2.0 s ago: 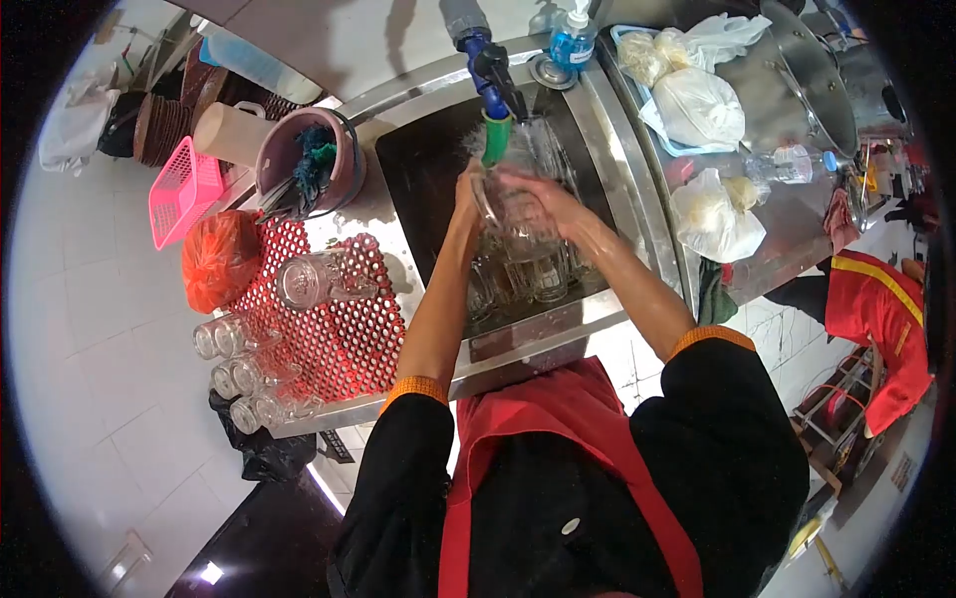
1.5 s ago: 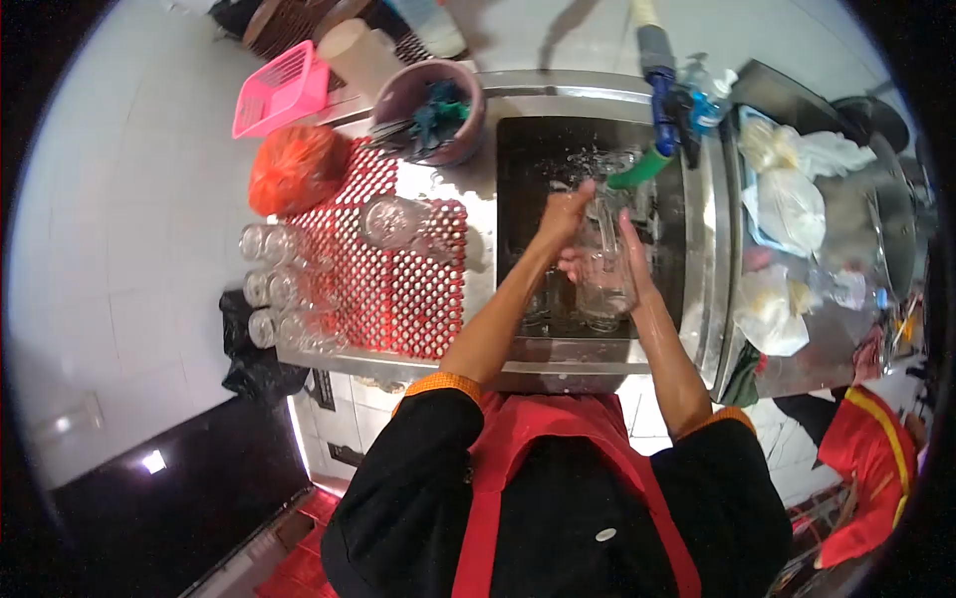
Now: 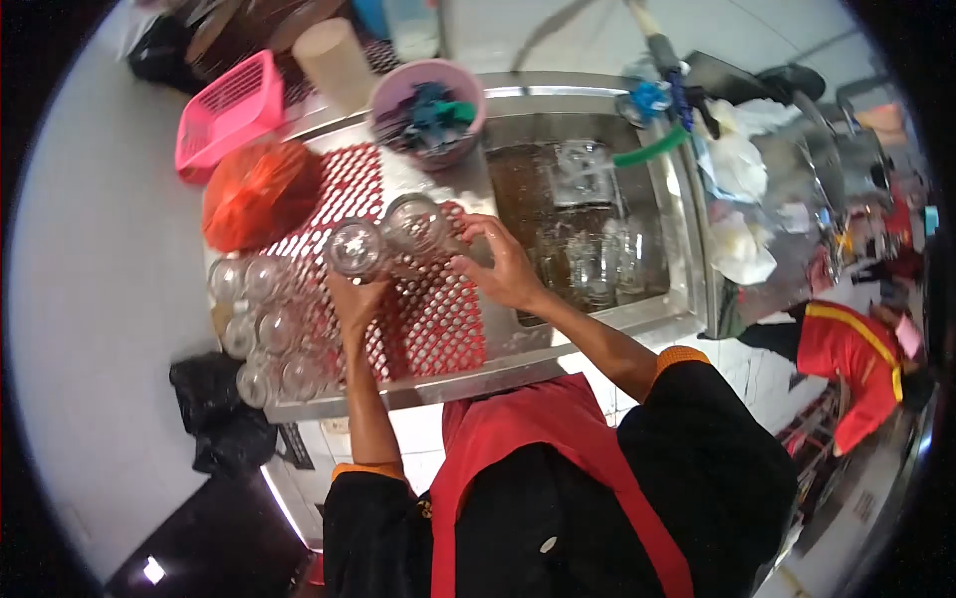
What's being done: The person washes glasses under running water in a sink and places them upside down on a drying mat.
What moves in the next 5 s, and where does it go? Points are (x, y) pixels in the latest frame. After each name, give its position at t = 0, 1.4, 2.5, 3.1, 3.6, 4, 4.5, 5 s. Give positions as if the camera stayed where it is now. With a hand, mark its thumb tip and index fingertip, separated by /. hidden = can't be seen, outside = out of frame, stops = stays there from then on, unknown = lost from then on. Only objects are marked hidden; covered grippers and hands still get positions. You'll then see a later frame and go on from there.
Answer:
large clear glass mug: (583, 173) (625, 177) (616, 205) (628, 267) (443, 305) (437, 280) stops
clear glass mug: hidden hidden hidden hidden hidden hidden (557, 177) (615, 212)
left hand: (393, 261)/(369, 240) (582, 141)/(608, 160) (585, 139)/(588, 148) (577, 227)/(589, 239) (425, 308)/(428, 295) (410, 289)/(402, 267) (449, 386)/(445, 381) (560, 168)/(566, 172)
right hand: (458, 256)/(469, 231) (643, 162)/(634, 176) (610, 180)/(585, 178) (639, 286)/(640, 268) (466, 317)/(474, 302) (556, 220)/(557, 214) (567, 183)/(595, 154) (611, 185)/(593, 186)

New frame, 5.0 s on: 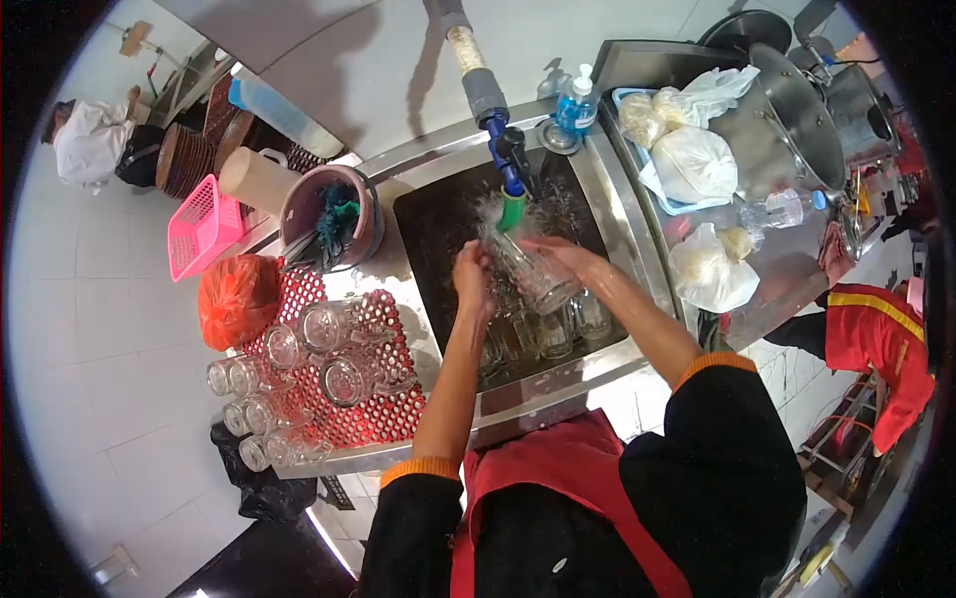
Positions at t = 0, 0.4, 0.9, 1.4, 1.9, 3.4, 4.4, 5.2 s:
clear glass mug: (535, 269) (522, 225) (513, 251) (520, 272) (524, 351) (306, 392) stops
clear glass mug: hidden hidden hidden hidden hidden hidden (583, 280) (514, 230)
left hand: (469, 235)/(483, 234) (488, 202)/(502, 196) (489, 192)/(501, 186) (490, 202)/(507, 210) (543, 274)/(551, 289) (423, 420)/(417, 419) (547, 309)/(533, 309) (490, 202)/(520, 202)
right hand: (527, 240)/(514, 242) (515, 253)/(541, 193) (513, 235)/(514, 195) (521, 239)/(507, 228) (568, 341)/(559, 324) (543, 321)/(542, 298) (571, 263)/(572, 259) (534, 191)/(527, 202)

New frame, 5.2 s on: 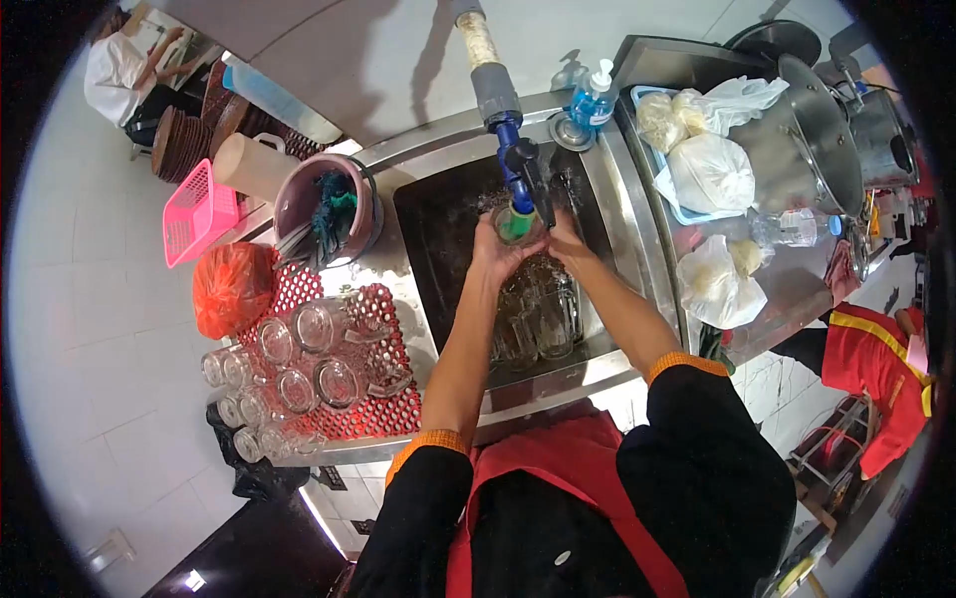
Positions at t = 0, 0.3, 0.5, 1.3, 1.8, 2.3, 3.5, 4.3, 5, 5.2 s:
clear glass mug: (518, 227) (507, 253) (507, 247) (513, 280) (541, 292) (419, 473) (298, 447) stops
left hand: (495, 199)/(527, 200) (483, 229)/(500, 230) (481, 221)/(499, 223) (493, 210)/(526, 214) (556, 335)/(487, 288) (437, 488)/(395, 437) (296, 422)/(269, 437) (467, 326)/(468, 309) (475, 310)/(474, 302) (476, 292)/(476, 281)
right hand: (542, 187)/(534, 198) (509, 225)/(523, 227) (498, 255)/(511, 247) (509, 253)/(516, 236) (533, 268)/(524, 261) (468, 455)/(461, 440) (328, 458)/(326, 443) (531, 330)/(505, 298) (501, 304)/(515, 284) (497, 295)/(512, 275)

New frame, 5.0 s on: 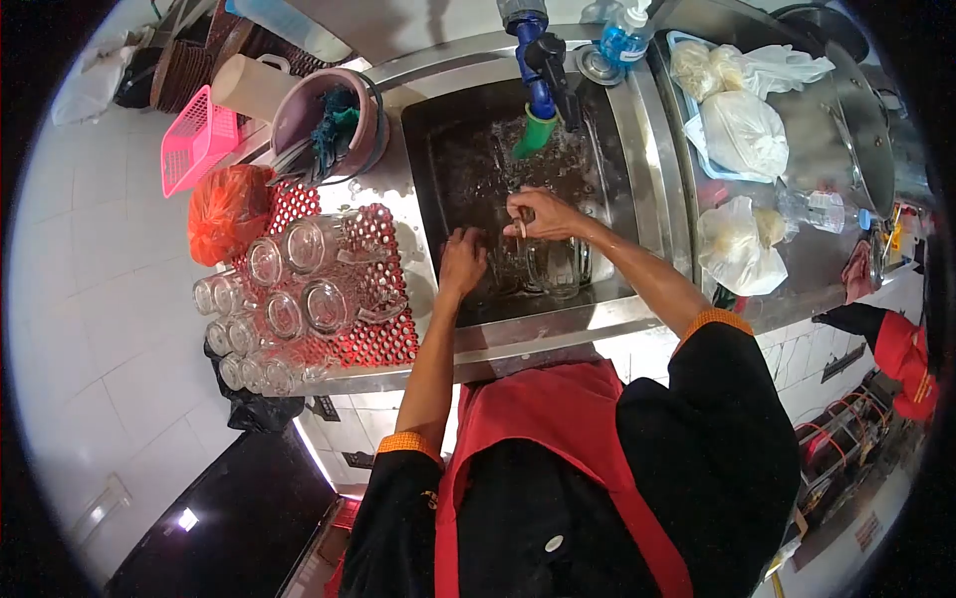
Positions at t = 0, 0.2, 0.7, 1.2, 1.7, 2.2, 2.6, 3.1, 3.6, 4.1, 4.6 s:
clear glass mug: (520, 257) (517, 253) (523, 231) (517, 229) (529, 189) (531, 196) (543, 200) (531, 276) (219, 392) (241, 351) (267, 332)
left hand: (480, 238)/(480, 229) (483, 218)/(483, 207) (540, 249)/(544, 221) (542, 255)/(540, 238) (532, 177)/(533, 169) (515, 131)/(535, 143) (514, 152)/(531, 159) (493, 222)/(511, 243) (282, 388)/(254, 388) (290, 382)/(264, 380) (296, 425)/(292, 426)
right hand: (508, 233)/(525, 214) (505, 223)/(522, 203) (508, 201)/(525, 188) (529, 171)/(530, 160) (556, 136)/(548, 141) (521, 171)/(544, 168) (552, 155)/(530, 163) (526, 335)/(463, 315) (223, 406)/(183, 383) (265, 356)/(238, 329) (511, 241)/(504, 217)

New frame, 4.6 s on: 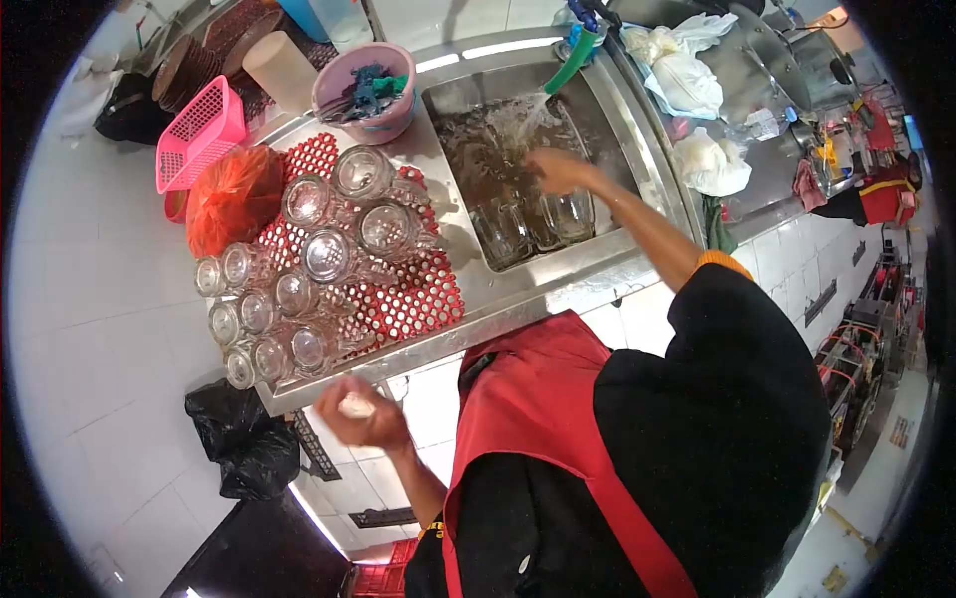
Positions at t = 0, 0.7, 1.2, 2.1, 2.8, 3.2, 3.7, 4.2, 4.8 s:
clear glass mug: hidden (533, 155) (529, 139) (587, 183) (212, 227) (211, 234) (252, 237) (271, 241) (271, 241)
left hand: (349, 373)/(343, 376) (492, 127)/(512, 139) (525, 91)/(532, 99) (541, 144)/(554, 152) (246, 251)/(217, 226) (251, 284)/(220, 252) (250, 279)/(220, 252) (248, 273)/(215, 246) (235, 291)/(203, 287)
right hand: (536, 182)/(526, 166) (526, 141)/(537, 130) (543, 110)/(526, 107) (596, 168)/(591, 148) (208, 252)/(175, 202) (204, 254)/(188, 206) (247, 263)/(236, 216) (451, 219)/(449, 206) (488, 190)/(501, 194)

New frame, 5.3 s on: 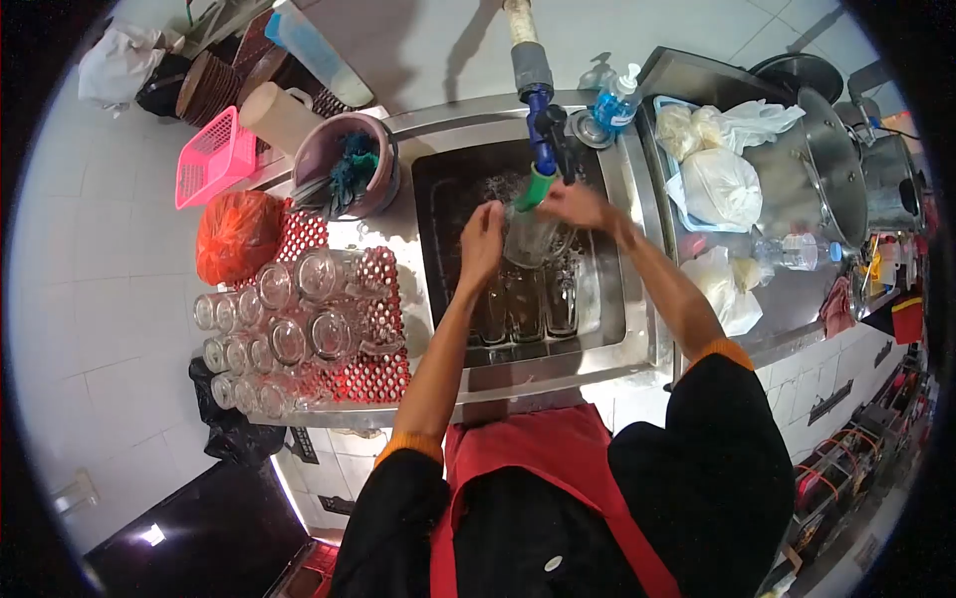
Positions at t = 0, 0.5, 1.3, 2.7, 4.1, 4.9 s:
clear glass mug: (535, 233) (537, 238) (530, 232) (405, 341) (244, 265) (244, 265)
left hand: (503, 206)/(504, 204) (525, 182)/(556, 199) (547, 219)/(510, 182) (214, 230)/(220, 206) (150, 344)/(134, 329) (463, 399)/(461, 384)
right hand: (532, 204)/(539, 211) (555, 193)/(543, 192) (549, 279)/(556, 226) (361, 413)/(412, 303) (428, 252)/(432, 248) (547, 268)/(549, 268)

